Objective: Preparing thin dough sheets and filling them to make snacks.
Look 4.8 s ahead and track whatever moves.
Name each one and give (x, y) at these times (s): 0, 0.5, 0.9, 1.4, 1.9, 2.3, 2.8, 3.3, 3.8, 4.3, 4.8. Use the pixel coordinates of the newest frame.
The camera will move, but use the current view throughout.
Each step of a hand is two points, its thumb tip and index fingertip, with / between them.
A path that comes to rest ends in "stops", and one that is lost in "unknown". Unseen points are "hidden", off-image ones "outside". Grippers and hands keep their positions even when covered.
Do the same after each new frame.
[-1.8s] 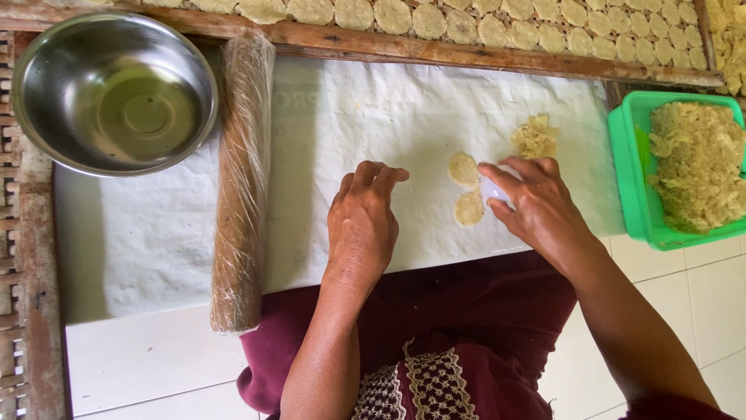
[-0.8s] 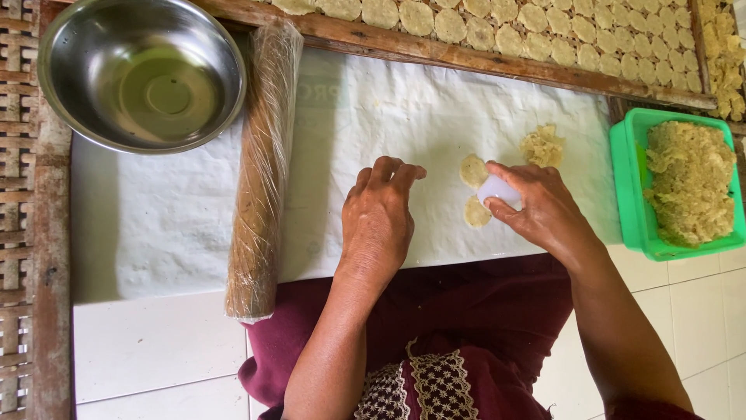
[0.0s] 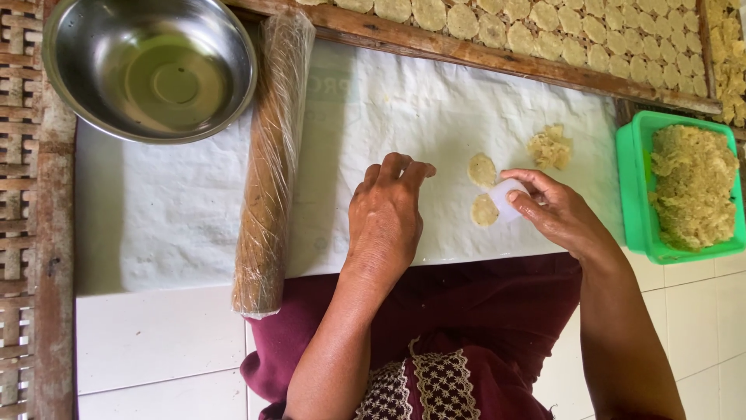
small white plastic cutter cup: (508, 199) (499, 198) (501, 197) (575, 175) (590, 167) stops
thin round dough disc: (484, 210) (484, 210) (484, 210) (484, 210) (484, 210) (484, 210) (484, 210) (483, 211) (500, 190) (490, 199) (482, 201)
left hand: (396, 202)/(426, 169) (399, 203)/(429, 169) (399, 205)/(429, 172) (397, 204)/(427, 173) (398, 205)/(429, 173) (397, 204)/(427, 173) (399, 204)/(428, 174) (398, 205)/(427, 174) (413, 205)/(448, 162) (447, 212)/(488, 194) (447, 213)/(485, 195)
right hand: (508, 196)/(504, 179) (498, 197)/(500, 175) (495, 203)/(499, 174) (564, 185)/(575, 156) (511, 207)/(493, 197) (496, 203)/(500, 199) (500, 198)/(497, 191) (511, 200)/(514, 194) (530, 180)/(519, 178) (526, 180)/(513, 176) (528, 186)/(513, 175)

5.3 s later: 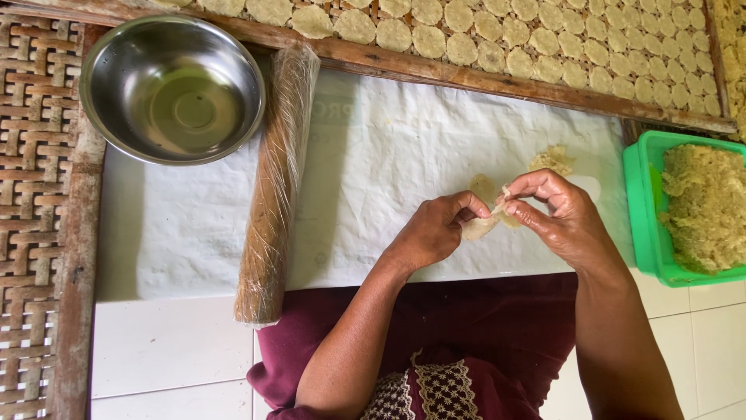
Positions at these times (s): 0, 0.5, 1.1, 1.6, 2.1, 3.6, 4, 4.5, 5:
thin round dough disc: (478, 226) (481, 235) (461, 220) (458, 220) (456, 209) (466, 188) (465, 182) (468, 187) (478, 185)
left hand: (455, 223)/(483, 216) (456, 232)/(488, 225) (442, 224)/(471, 214) (441, 222)/(468, 211) (435, 213)/(464, 195) (450, 198)/(460, 168) (453, 198)/(462, 170) (456, 204)/(463, 169) (445, 213)/(459, 179)
right hand: (510, 207)/(512, 194) (520, 201)/(522, 191) (552, 172)/(555, 168) (585, 171)/(572, 163) (587, 174)/(574, 171) (476, 199)/(483, 169) (478, 193)/(475, 170) (465, 206)/(462, 173) (494, 182)/(492, 154)

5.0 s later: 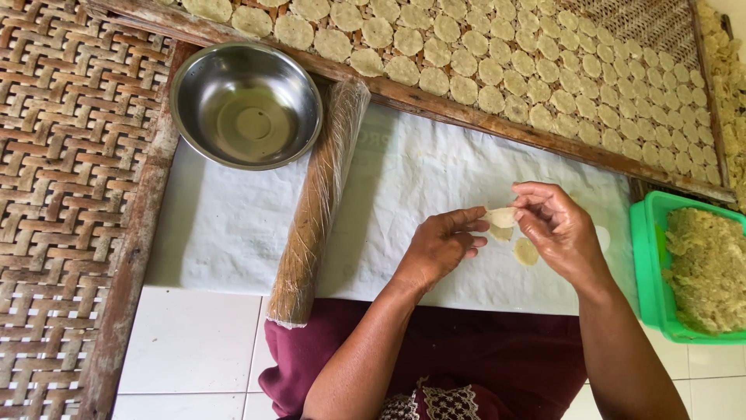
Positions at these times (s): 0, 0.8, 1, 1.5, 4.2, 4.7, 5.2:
thin round dough disc: (501, 217) (497, 221) (494, 215) (473, 206) outside outside outside
left hand: (469, 239)/(482, 211) (454, 238)/(444, 174) (463, 236)/(447, 178) (448, 233)/(454, 175) unknown
right hand: (515, 215)/(515, 190) (520, 223)/(507, 201) (525, 223)/(518, 194) (521, 225)/(503, 189) outside outside outside

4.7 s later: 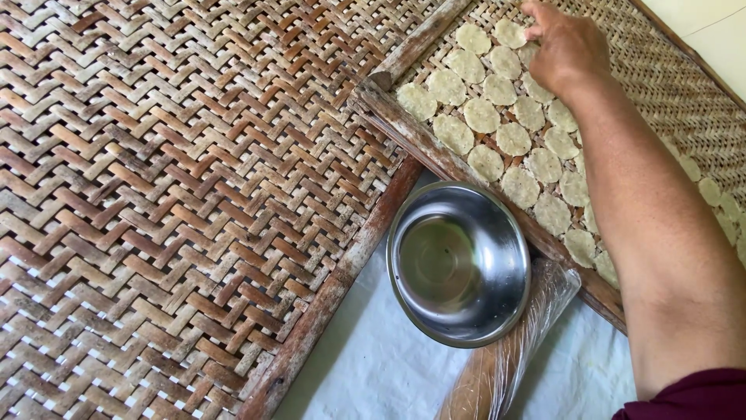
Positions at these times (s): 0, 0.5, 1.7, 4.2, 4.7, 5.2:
thin round dough disc: hidden hidden outside (477, 16) (483, 22) (489, 28)
right hand: (551, 63)/(525, 6) (675, 189)/(675, 149) outside outside/(507, 5) (510, 26)/(512, 28) (628, 109)/(615, 81)

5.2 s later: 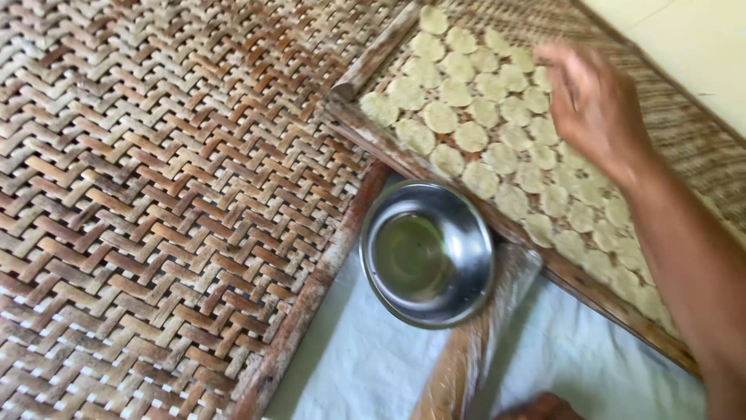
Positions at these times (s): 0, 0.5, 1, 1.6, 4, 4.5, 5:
thin round dough disc: outside outside outside outside (472, 12) outside outside
left hand: outside/(566, 409) outside outside outside unknown
right hand: (559, 79)/(544, 55) outside outside outside (507, 32)/(487, 17) (512, 38)/outside (642, 208)/(638, 163)

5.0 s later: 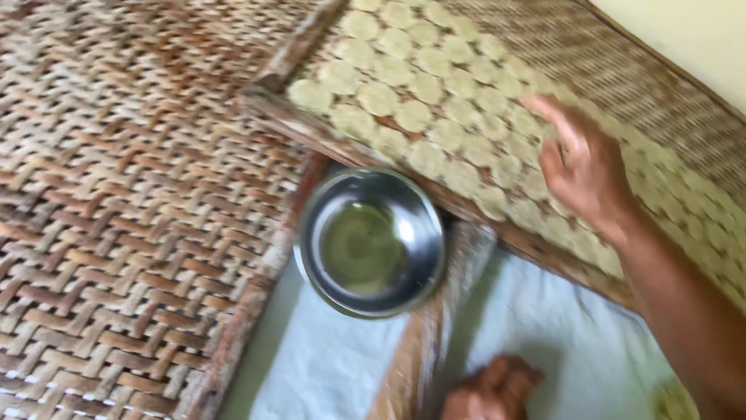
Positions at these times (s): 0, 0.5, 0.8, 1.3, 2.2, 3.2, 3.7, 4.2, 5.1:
small white plastic cutter cup: outside outside (659, 406) (639, 400) stops
small lump of dough scraps: (673, 402) (673, 402) (673, 402) (634, 380) outside outside stops
left hand: (509, 400)/(538, 383) (512, 392)/(551, 376) outside outside outside outside outside outside outside
right hand: (551, 141)/(535, 96) outside outside/(703, 413) (646, 394)/(663, 371) outside/(617, 418) outside outside outside outside

